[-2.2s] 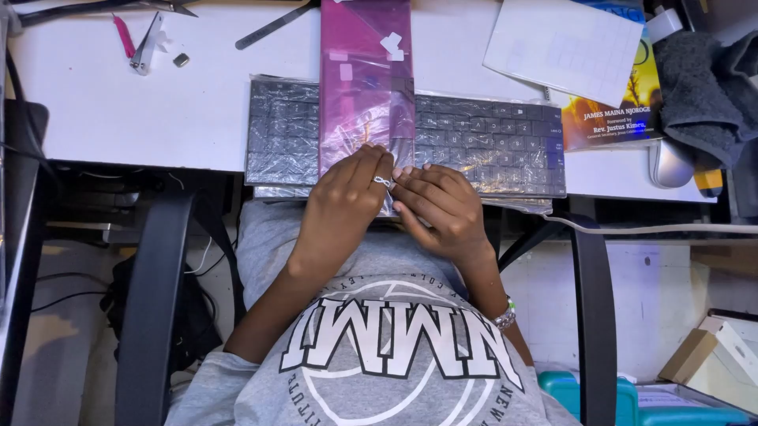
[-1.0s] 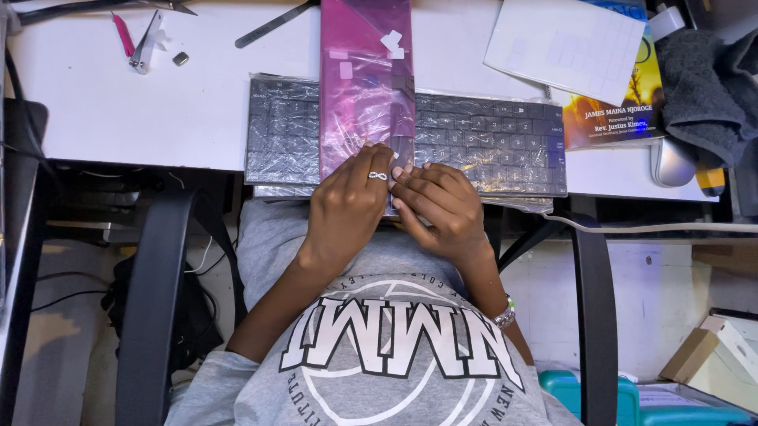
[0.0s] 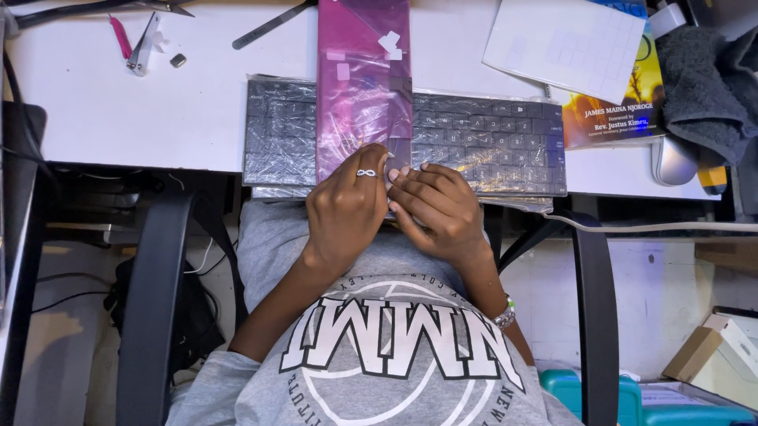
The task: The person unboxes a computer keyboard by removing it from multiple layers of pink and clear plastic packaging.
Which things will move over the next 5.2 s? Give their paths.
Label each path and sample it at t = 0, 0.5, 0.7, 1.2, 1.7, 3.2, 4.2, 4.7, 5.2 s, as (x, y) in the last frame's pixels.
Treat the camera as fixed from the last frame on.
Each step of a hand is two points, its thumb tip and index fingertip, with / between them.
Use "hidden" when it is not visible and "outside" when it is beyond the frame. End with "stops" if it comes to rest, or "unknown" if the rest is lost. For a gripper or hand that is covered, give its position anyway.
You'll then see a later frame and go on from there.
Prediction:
keyboard in pink plastic wrap: (364, 104) (364, 106) (364, 107) (359, 114) (348, 129) (371, 185) stops
left hand: (382, 157)/(379, 157) (359, 147)/(358, 147) (361, 148)/(364, 140) (367, 161)/(336, 127) (374, 175)/(334, 129) (320, 196)/(353, 197) (370, 196)/(377, 188) (390, 206)/(395, 191) (387, 201)/(394, 187)
right hand: (390, 200)/(390, 194) (386, 206)/(385, 200) (385, 206)/(385, 200) (377, 224)/(375, 214) (358, 261)/(345, 251) (374, 213)/(356, 244) (367, 214)/(352, 237) (366, 216)/(352, 235) (391, 212)/(382, 223)

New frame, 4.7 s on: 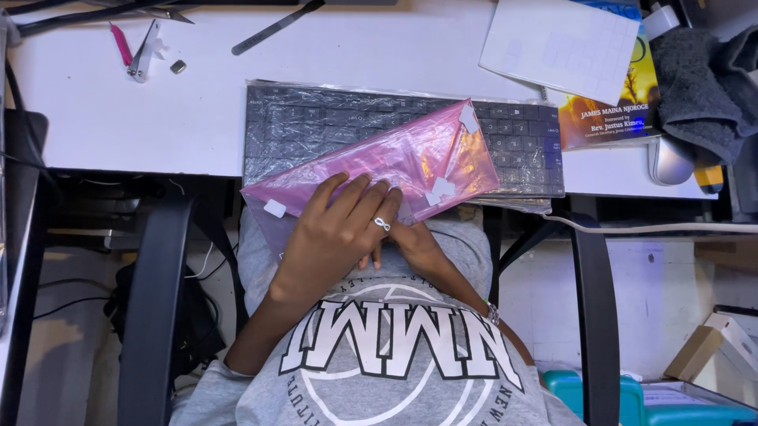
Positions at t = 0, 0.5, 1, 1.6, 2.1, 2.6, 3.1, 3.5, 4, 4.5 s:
keyboard in pink plastic wrap: (373, 185) (371, 186) (371, 187) (368, 188) (365, 188) (365, 187) (364, 186) (364, 188) stops
left hand: (391, 208)/(396, 193) (388, 203)/(394, 189) (400, 210)/(409, 202) (388, 197)/(392, 187) (407, 204)/(415, 198) (415, 198)/(423, 198) (430, 212)/(418, 187) (417, 194)/(421, 180) (419, 196)/(420, 185) (412, 193)/(416, 181)
right hand: (367, 218)/(353, 237) (391, 214)/(383, 225) (402, 221)/(395, 229) (404, 231)/(399, 236) (407, 236)/(404, 238) (413, 243)/(411, 241) (386, 252)/(389, 244) (394, 260)/(397, 249) (420, 217)/(405, 238) (420, 221)/(407, 246)

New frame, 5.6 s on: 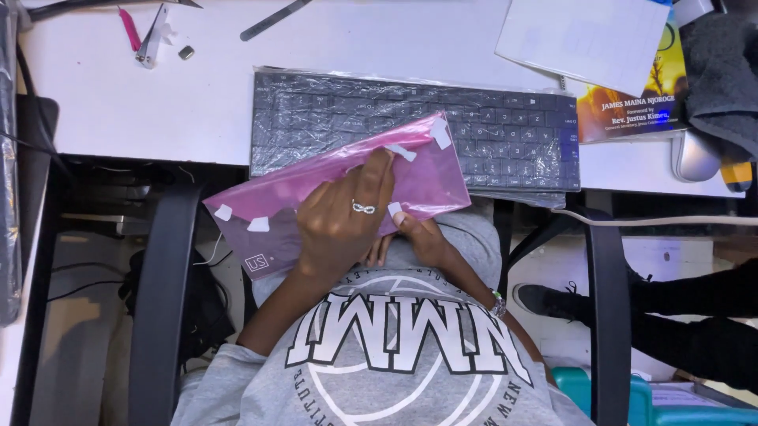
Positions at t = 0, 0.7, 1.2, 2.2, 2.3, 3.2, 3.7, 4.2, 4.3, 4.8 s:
keyboard in pink plastic wrap: (343, 195) (350, 206) (383, 212) (396, 221) (396, 222) (393, 221) (398, 219) stops
left hand: (382, 162)/(380, 154) (409, 194)/(422, 170) (416, 186)/(407, 164) (435, 218)/(435, 183) (430, 221)/(435, 189) (437, 234)/(443, 198) (445, 233)/(449, 198) (446, 227)/(453, 200) (443, 226)/(457, 198) (440, 226)/(454, 196)
right hand: (393, 216)/(366, 249) (379, 245)/(376, 235) (405, 254)/(412, 257) (444, 215)/(457, 243) (445, 220)/(453, 240) (441, 223)/(442, 225) (446, 224)/(444, 216) (444, 225)/(445, 231) stops

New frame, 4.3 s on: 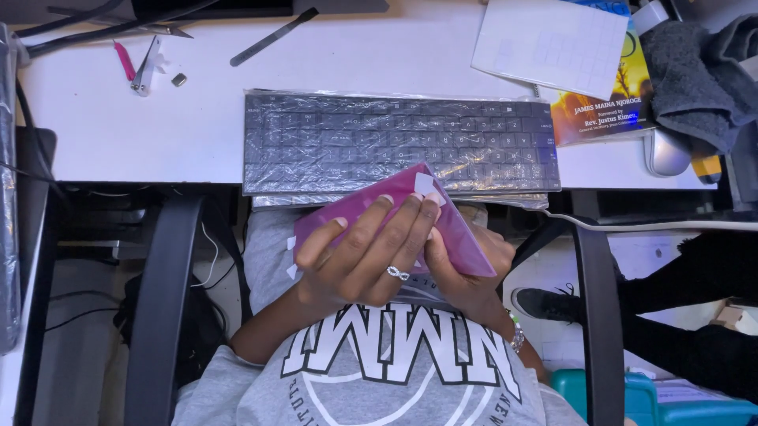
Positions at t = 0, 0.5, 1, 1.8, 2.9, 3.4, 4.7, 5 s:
left hand: (425, 230)/(438, 204) (423, 231)/(436, 202) (419, 217)/(422, 193) (404, 244)/(423, 196) (416, 236)/(423, 197) (409, 232)/(426, 195) (411, 219)/(416, 195) (407, 210)/(421, 188)
right hand: (431, 230)/(433, 238) (433, 232)/(437, 237) (429, 228)/(437, 245) (429, 227)/(436, 251) (428, 228)/(432, 242) (430, 224)/(434, 239) (421, 229)/(430, 248) (424, 219)/(442, 251)

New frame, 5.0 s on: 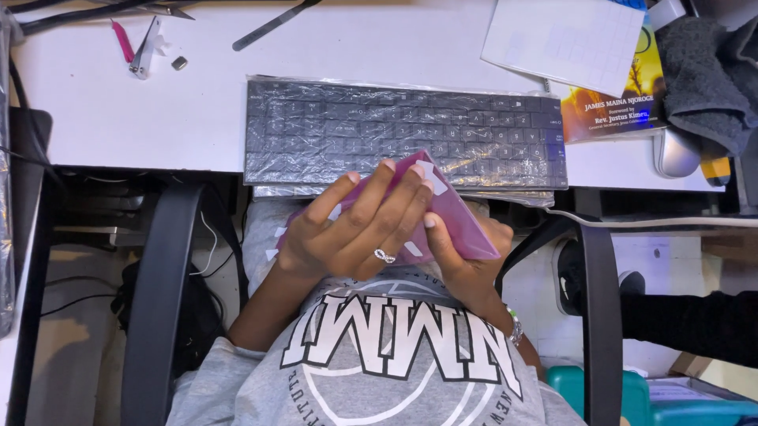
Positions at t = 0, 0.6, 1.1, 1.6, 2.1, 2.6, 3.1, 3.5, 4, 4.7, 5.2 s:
keyboard in pink plastic wrap: (386, 215) (387, 212) (386, 211) (387, 212) (387, 210) (387, 213) (387, 213) (380, 209) (388, 197) (422, 163) (423, 148)
left hand: (416, 207)/(431, 184) (414, 212)/(426, 178) (421, 228)/(434, 181) (414, 205)/(431, 183) (430, 173)/(431, 174) (425, 181)/(427, 178) (411, 167)/(405, 168) (369, 133)/(367, 131) (420, 315)/(400, 292) (305, 139)/(291, 100) (391, 171)/(378, 137)
right hand: (430, 215)/(447, 248) (431, 210)/(448, 245) (431, 211)/(445, 246) (427, 214)/(447, 251) (429, 211)/(448, 247) (425, 209)/(447, 249) (425, 211)/(445, 249) (423, 211)/(443, 248) (453, 198)/(450, 205) (531, 152)/(558, 132) (527, 126)/(596, 107)

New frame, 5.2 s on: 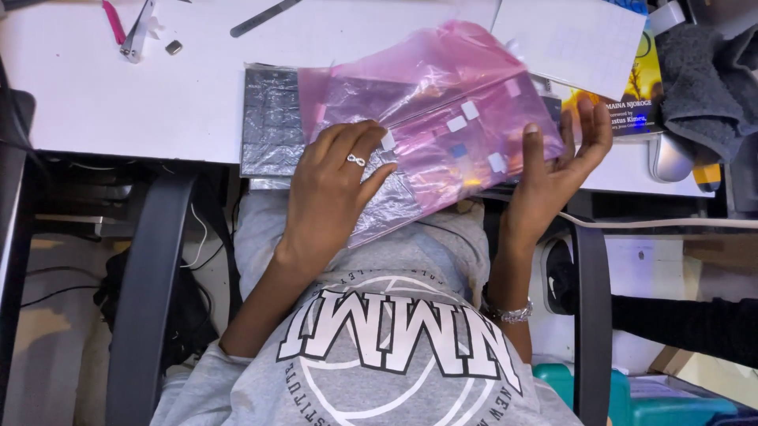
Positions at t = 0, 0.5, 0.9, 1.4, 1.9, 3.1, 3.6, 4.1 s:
left hand: (393, 167)/(382, 131) (377, 141)/(381, 128) (372, 146)/(380, 131) (375, 147)/(381, 132) (377, 148)/(380, 133) (376, 151)/(380, 133) (377, 151)/(380, 130) (425, 213)/(411, 160)
right hand: (532, 126)/(602, 109) (388, 160)/(397, 134) (397, 157)/(391, 142) (396, 145)/(397, 139) (392, 140)/(398, 137) (388, 137)/(396, 137) (446, 125)/(444, 124) (451, 133)/(456, 130)

